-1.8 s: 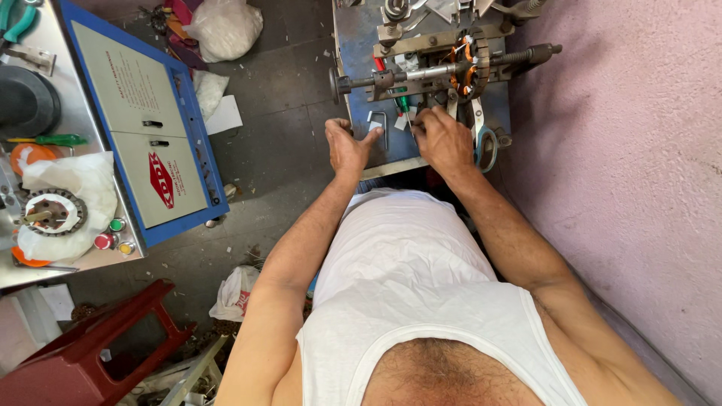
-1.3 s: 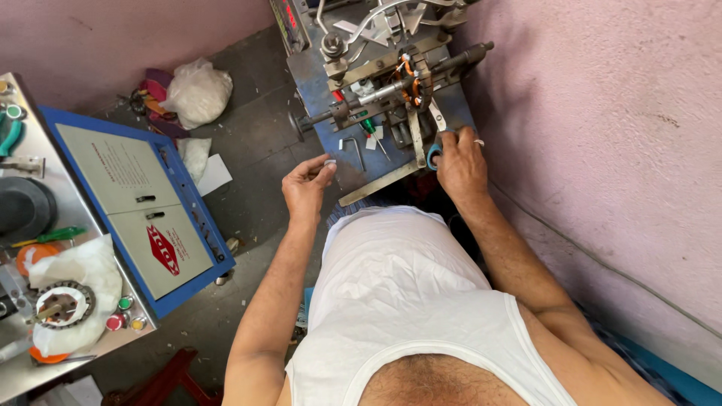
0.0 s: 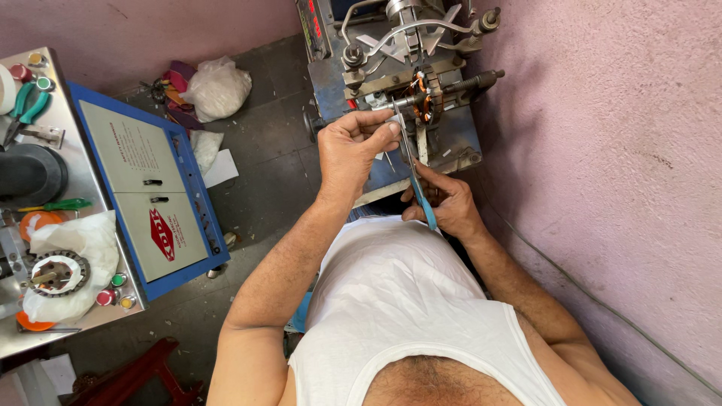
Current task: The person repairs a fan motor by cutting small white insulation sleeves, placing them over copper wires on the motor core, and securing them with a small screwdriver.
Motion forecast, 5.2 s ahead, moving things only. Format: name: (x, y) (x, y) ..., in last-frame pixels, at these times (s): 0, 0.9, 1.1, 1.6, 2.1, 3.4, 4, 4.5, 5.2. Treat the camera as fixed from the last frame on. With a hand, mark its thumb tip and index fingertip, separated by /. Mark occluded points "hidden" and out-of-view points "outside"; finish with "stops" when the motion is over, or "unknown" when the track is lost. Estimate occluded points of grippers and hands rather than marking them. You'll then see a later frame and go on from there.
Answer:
blue-handled scissors: (415, 180) (441, 145) (436, 138) (451, 144) stops
small white insulation sleeve: (395, 120) (426, 123) (426, 124) (444, 124) (451, 121) (434, 102) stops
left hand: (393, 125)/(390, 112) (420, 125)/(421, 114) (421, 123)/(422, 112) (439, 126)/(439, 114) (450, 129)/(449, 118) (419, 114)/(429, 74) stops
right hand: (406, 218)/(411, 162) (428, 184)/(449, 137) (431, 180)/(441, 132) (449, 134)/(451, 113) (455, 128)/(459, 115) (437, 109)/(438, 101) stops

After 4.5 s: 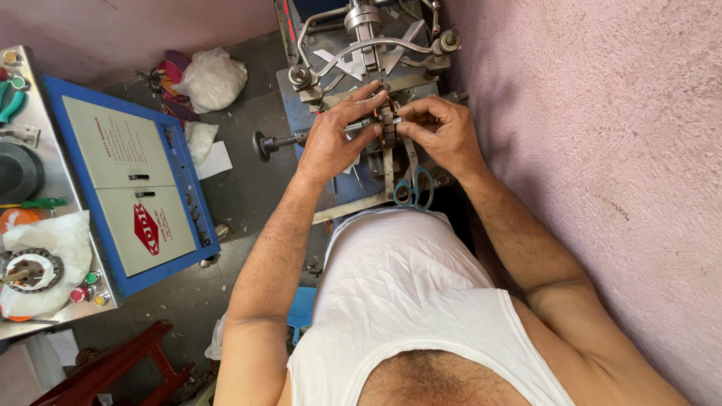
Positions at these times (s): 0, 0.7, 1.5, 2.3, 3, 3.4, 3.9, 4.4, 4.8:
small green screwdriver: (353, 168) (353, 168) (353, 168) (353, 168) (370, 173) (421, 140) (408, 138) (404, 128) (402, 127)
left hand: (381, 133)/(386, 93) (383, 133)/(387, 94) (381, 135)/(385, 99) (371, 129)/(373, 72) (380, 147)/(388, 97) (382, 143)/(385, 101) stops
right hand: (400, 126)/(402, 115) (401, 128)/(400, 118) (396, 123)/(397, 119) (369, 184)/(375, 178) (386, 181)/(398, 181) (422, 145)/(416, 138) (412, 145)/(409, 134) (401, 137)/(408, 129) (405, 135)/(413, 124)

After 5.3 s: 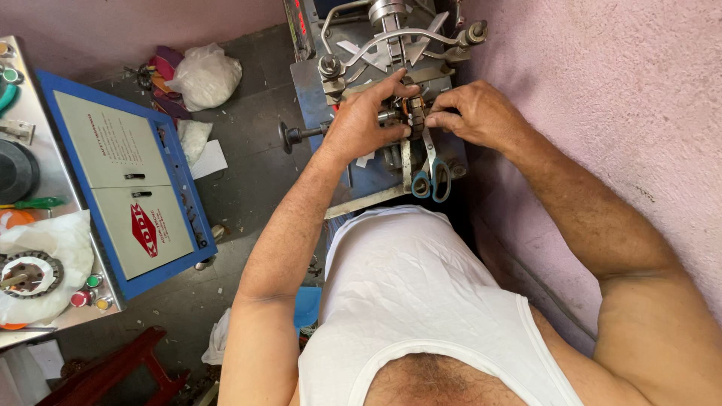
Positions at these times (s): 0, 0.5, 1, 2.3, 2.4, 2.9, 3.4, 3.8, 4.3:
small green screwdriver: (429, 111) (428, 114) (428, 110) (491, 153) (497, 142) (485, 94) (478, 105) (478, 74) (475, 75)
left hand: (406, 134)/(413, 88) (402, 135)/(412, 95) (403, 133)/(411, 89) (425, 145)/(411, 111) (425, 144)/(411, 117) (428, 143)/(406, 128) (431, 141)/(402, 129) stops
right hand: (428, 126)/(438, 121) (425, 126)/(434, 120) (425, 124)/(438, 117) (500, 143)/(487, 122) (490, 145)/(487, 109) (457, 102)/(461, 91) (447, 109)/(459, 99) (452, 89)/(464, 66) (450, 88)/(462, 69)

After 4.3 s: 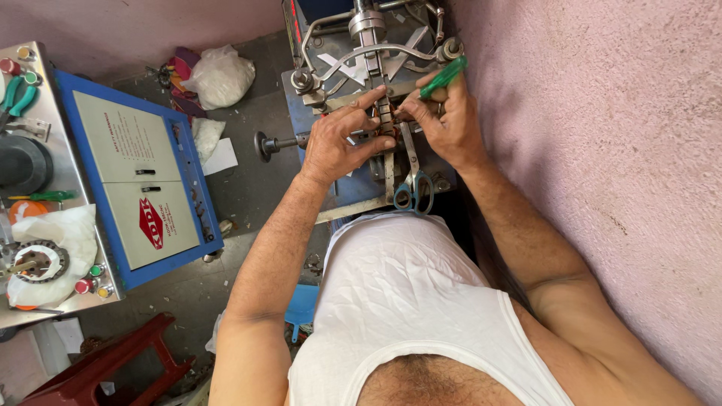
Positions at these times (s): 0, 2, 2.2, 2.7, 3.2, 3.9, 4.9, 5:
blue-handled scissors: (413, 168) (413, 168) (413, 168) (413, 168) (413, 168) (413, 168) (443, 154) (446, 155)
small green screwdriver: (433, 86) (343, 207) (392, 183) (385, 163) hidden hidden (401, 179) (401, 179)
small white insulation sleeve: hidden hidden hidden hidden hidden (361, 174) (345, 176) (341, 178)
motor core with copper windings: (386, 116) (419, 103) stops
left hand: (392, 146)/(366, 134) (131, 129)/(148, 121) (356, 177)/(355, 168) (369, 178)/(376, 161) (346, 192)/(367, 173) (344, 188)/(364, 168) (344, 177)/(333, 165) (339, 177)/(332, 167)
right hand: (410, 98)/(422, 79) (366, 216)/(346, 184) (402, 187)/(403, 166) (394, 177)/(397, 170) (370, 175)/(356, 167) (361, 155)/(368, 149) (442, 185)/(452, 153) (448, 187)/(456, 154)

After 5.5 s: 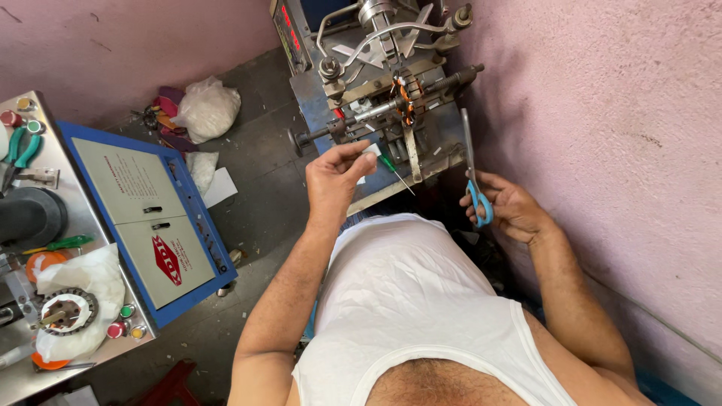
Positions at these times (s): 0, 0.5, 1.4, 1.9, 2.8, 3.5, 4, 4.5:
blue-handled scissors: (472, 175) (455, 162) (479, 149) (435, 125) (442, 141) stops
small white insulation sleeve: (372, 150) (439, 107) (426, 98) (409, 124) (436, 118) (420, 97) (416, 102) (414, 102)
left hand: (370, 156)/(366, 143) (440, 109)/(438, 96) (426, 99)/(425, 84) (406, 125)/(403, 114) (433, 126)/(429, 110) (402, 102)/(410, 64) (402, 108)/(408, 70) (401, 108)/(408, 73)
right hand: (479, 208)/(471, 169) (445, 214)/(449, 152) (466, 193)/(471, 138) (442, 162)/(436, 116) (442, 125)/(440, 108) (426, 102)/(423, 91) (420, 105)/(418, 96) (420, 106)/(418, 98)

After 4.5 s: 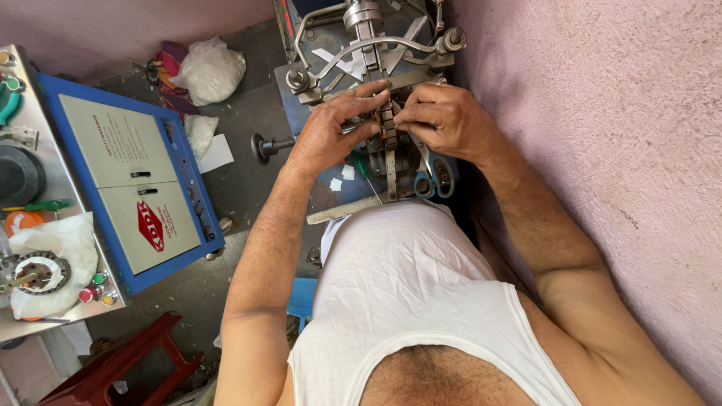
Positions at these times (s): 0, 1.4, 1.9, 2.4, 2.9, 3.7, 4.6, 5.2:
small green screwdriver: (364, 171) (364, 171) (364, 171) (364, 171) (364, 171) (364, 190) (413, 144) (413, 142)
left hand: (381, 131)/(390, 96) (379, 136)/(388, 99) (378, 137)/(389, 102) (379, 140)/(389, 103) (376, 136)/(386, 101) (375, 148)/(382, 83) (388, 143)/(392, 88) (388, 144)/(394, 88)
right hand: (402, 129)/(400, 121) (400, 138)/(400, 129) (399, 136)/(398, 130) (399, 131)/(403, 124) (400, 128)/(406, 125) (384, 195)/(394, 183) (418, 148)/(411, 134) (418, 151)/(408, 133)

